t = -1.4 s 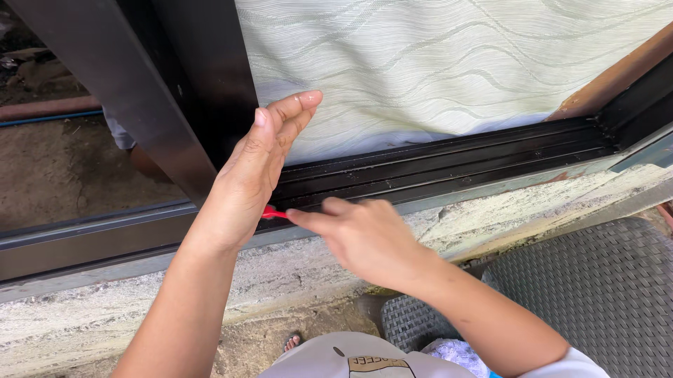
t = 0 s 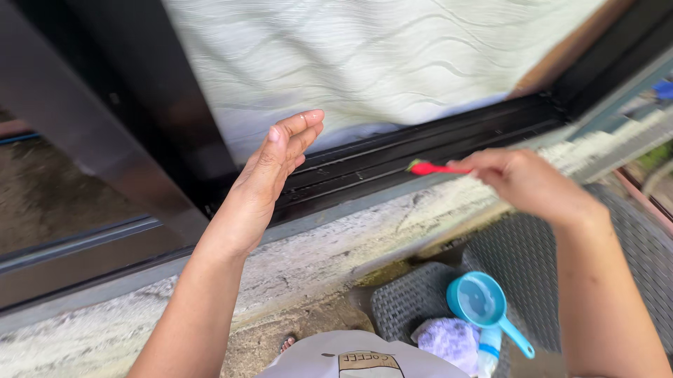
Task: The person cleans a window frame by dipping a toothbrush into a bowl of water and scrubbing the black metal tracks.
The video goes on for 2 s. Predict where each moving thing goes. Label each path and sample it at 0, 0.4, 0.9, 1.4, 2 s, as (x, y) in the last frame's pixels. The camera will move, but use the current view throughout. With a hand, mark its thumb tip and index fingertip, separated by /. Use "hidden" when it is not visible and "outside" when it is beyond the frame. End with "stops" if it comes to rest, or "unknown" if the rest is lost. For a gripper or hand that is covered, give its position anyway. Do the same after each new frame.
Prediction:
red toothbrush: (448, 169) (493, 209) (477, 285) (459, 285) (449, 288)
left hand: (270, 128)/(317, 116) (393, 182)/(420, 171) (438, 237)/(441, 244) (411, 267)/(414, 278) (410, 269)/(414, 280)
right hand: (470, 180)/(450, 168) (502, 214)/(489, 198) (473, 291)/(472, 284) (461, 304)/(458, 293) (452, 309)/(449, 298)

